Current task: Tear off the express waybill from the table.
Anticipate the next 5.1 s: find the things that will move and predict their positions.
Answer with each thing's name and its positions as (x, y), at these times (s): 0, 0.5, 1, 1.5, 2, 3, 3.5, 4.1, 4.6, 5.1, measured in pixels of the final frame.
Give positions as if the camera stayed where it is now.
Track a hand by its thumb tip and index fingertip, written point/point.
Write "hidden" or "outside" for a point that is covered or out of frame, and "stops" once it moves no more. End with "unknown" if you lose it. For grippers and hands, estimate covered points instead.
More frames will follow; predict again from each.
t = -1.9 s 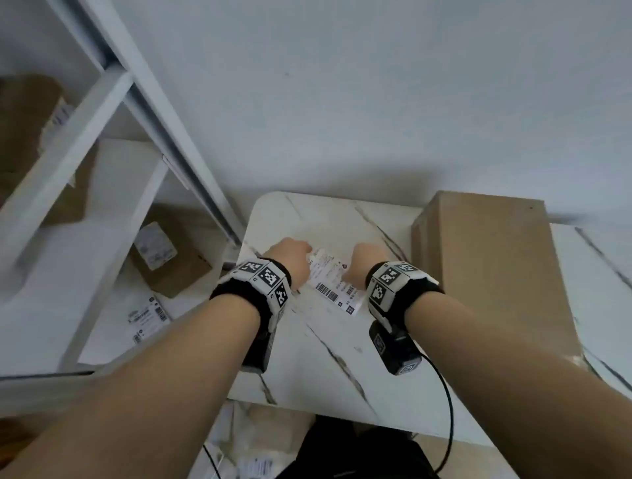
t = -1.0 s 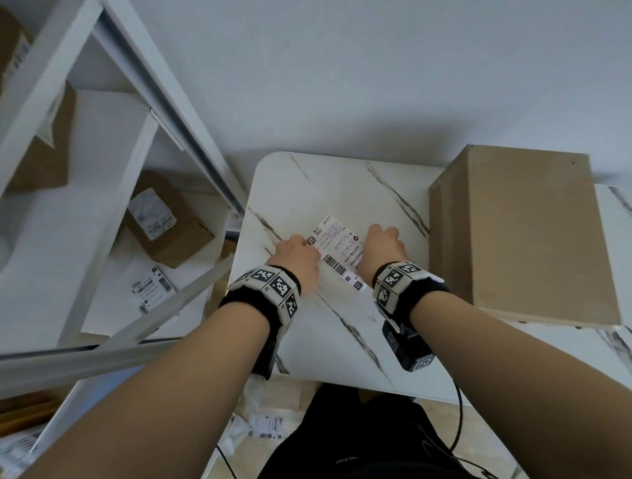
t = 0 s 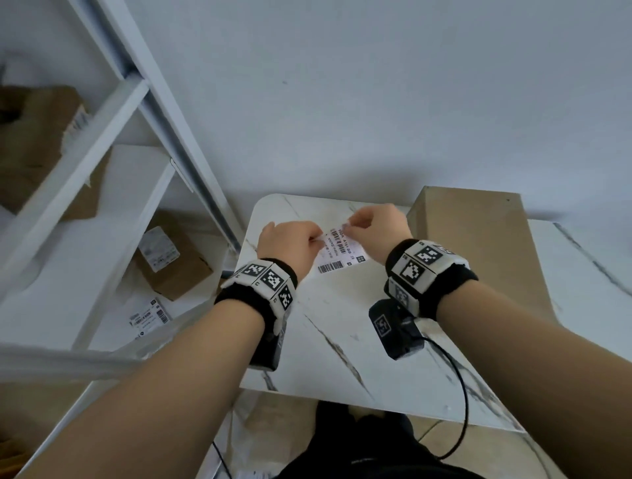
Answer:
white printed waybill: (338, 251) (368, 258) (392, 258) (397, 251) (387, 244) (387, 237) (384, 214) (373, 213) (364, 211) (341, 226)
white backing paper: hidden hidden hidden hidden hidden (377, 252) (344, 252) (305, 262) (311, 285) (328, 281)
left hand: (322, 234)/(321, 234) (375, 225)/(371, 225) (401, 211)/(394, 211) (404, 217)/(396, 215) (399, 219)/(393, 216) (382, 221)/(378, 223) (310, 243)/(317, 242) (294, 276)/(274, 280) (289, 291)/(272, 289) (297, 253)/(298, 246)
right hand: (344, 224)/(346, 224) (384, 215)/(385, 216) (408, 209)/(423, 210) (412, 212)/(408, 219) (404, 212)/(403, 220) (412, 218)/(402, 224) (419, 207)/(406, 205) (411, 213)/(397, 208) (392, 212)/(382, 214) (373, 221)/(367, 228)

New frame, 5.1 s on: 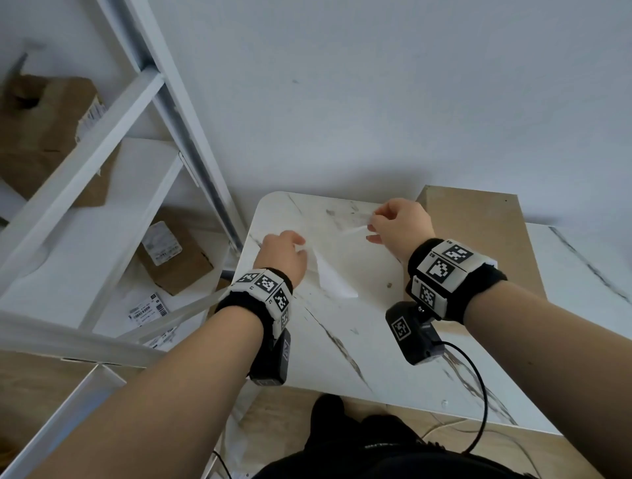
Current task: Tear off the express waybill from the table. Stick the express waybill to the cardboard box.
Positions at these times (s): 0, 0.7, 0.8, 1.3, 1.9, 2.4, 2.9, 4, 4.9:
white printed waybill: (346, 219) (393, 176) (405, 171) (471, 184) (520, 207) (504, 224) (488, 237) (484, 239) (483, 240)
left hand: (302, 246)/(302, 240) (368, 188)/(366, 190) (376, 176)/(372, 180) (454, 169)/(443, 172) (498, 200)/(465, 181) (484, 228)/(480, 221) (473, 243)/(468, 235) (472, 246)/(464, 238) (472, 248)/(464, 241)
right hand: (377, 215)/(371, 221) (397, 200)/(393, 202) (421, 182)/(414, 180) (491, 161)/(483, 149) (548, 206)/(559, 203) (523, 227)/(528, 219) (511, 243)/(500, 230) stops

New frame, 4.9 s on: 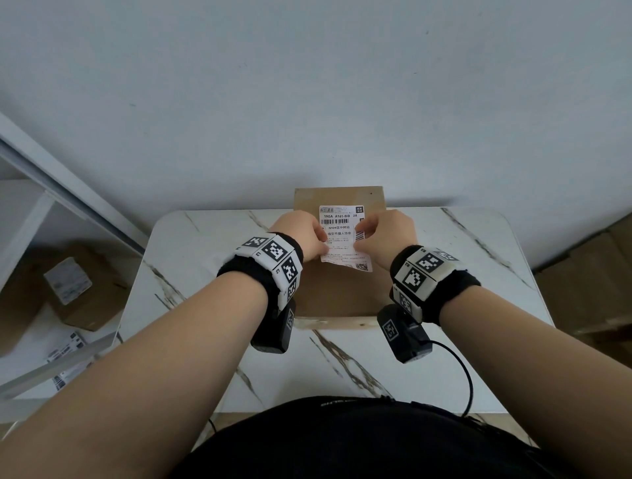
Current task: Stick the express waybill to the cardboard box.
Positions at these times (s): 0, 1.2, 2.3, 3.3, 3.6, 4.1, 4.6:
left hand: (330, 247)/(328, 240) (330, 250)/(328, 242) (330, 250)/(328, 241) (322, 238)/(327, 239) (323, 235)/(337, 233) (328, 238)/(338, 228) (329, 249)/(331, 228)
right hand: (364, 238)/(358, 228) (353, 244)/(354, 231) (364, 242)/(356, 232) (364, 248)/(349, 238) (358, 252)/(334, 218) (348, 257)/(337, 218) (347, 255)/(327, 211)

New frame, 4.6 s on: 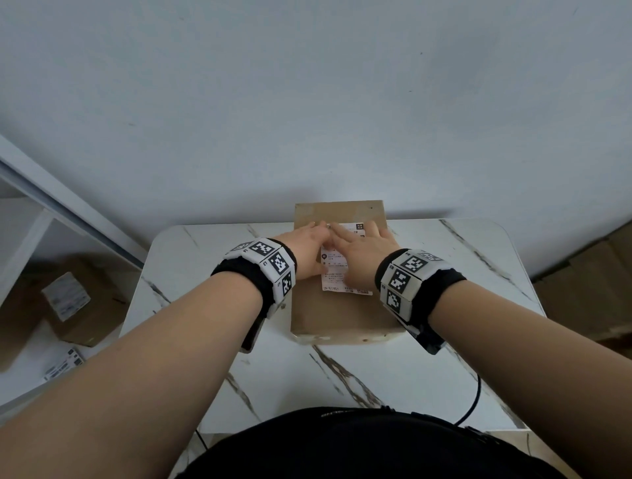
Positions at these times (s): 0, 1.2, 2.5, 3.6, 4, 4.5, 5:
white printed waybill: (342, 258) (342, 255) (340, 243) stops
left hand: (328, 265)/(329, 243) (325, 273)/(330, 271) (333, 317)/(337, 281) (332, 306)/(331, 267) (327, 267)/(324, 262) (333, 267)/(328, 213) (336, 273)/(322, 205)
right hand: (346, 271)/(325, 227) (362, 271)/(351, 240) (370, 321)/(342, 283) (349, 287)/(353, 251) (344, 272)/(353, 235) (347, 280)/(349, 214) (347, 278)/(351, 206)

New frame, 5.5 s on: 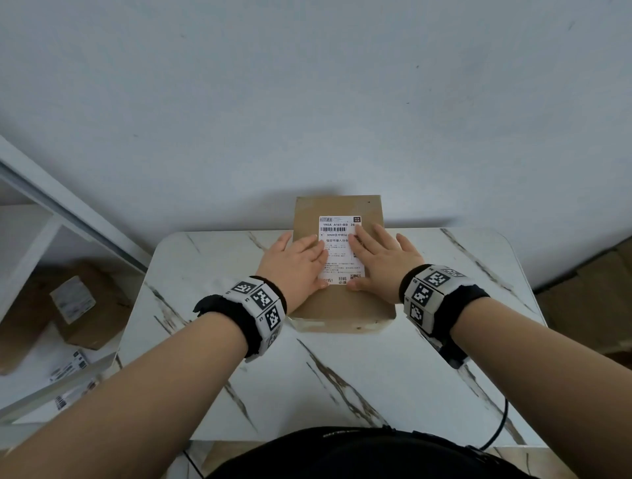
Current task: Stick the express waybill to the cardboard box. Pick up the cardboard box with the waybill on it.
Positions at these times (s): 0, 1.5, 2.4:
white printed waybill: (340, 250) (347, 236) (337, 249)
sealed brown cardboard box: (341, 263) (346, 227) (336, 208)
left hand: (331, 276)/(330, 244) (324, 269)/(303, 241) (306, 270)/(289, 248)
right hand: (343, 279)/(349, 232) (379, 280)/(393, 263) (369, 258)/(368, 264)

